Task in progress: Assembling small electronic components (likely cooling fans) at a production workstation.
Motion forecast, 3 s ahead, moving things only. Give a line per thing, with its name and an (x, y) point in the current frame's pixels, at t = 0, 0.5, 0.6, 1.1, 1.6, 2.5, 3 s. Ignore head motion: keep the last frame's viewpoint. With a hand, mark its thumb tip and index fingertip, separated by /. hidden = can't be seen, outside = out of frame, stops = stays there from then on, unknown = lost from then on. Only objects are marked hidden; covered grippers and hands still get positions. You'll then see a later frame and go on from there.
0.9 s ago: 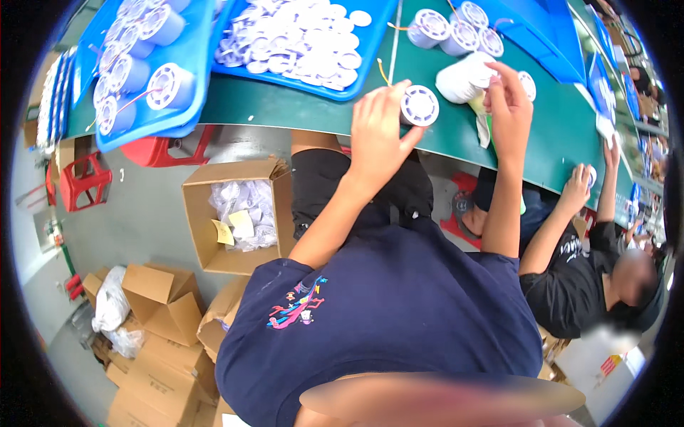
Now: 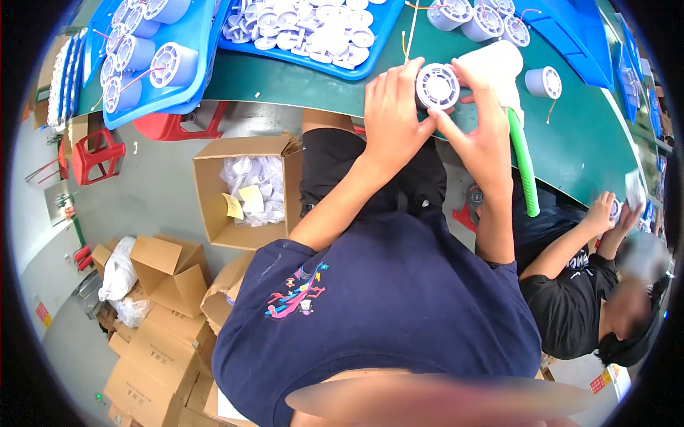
white cylindrical fan housing with wire: (437, 88) (436, 90) (435, 90) (436, 90) (461, 89) stops
white-headed mallet with green handle: (500, 83) (500, 83) (500, 83) (501, 84) (529, 134) (558, 141) (557, 135)
small white round plastic cap: (437, 85) (436, 89) (435, 89) (438, 89) (463, 88) (471, 90) (471, 86)
left hand: (443, 108)/(419, 60) (441, 108)/(419, 60) (442, 110)/(419, 61) (447, 118)/(421, 63) (466, 114)/(455, 67) (469, 104)/(452, 58) (471, 107)/(448, 61)
right hand: (437, 111)/(454, 64) (434, 115)/(448, 71) (435, 115)/(447, 71) (487, 99)/(517, 74) (531, 142)/(525, 135) (544, 131)/(533, 131) (552, 124)/(534, 130)

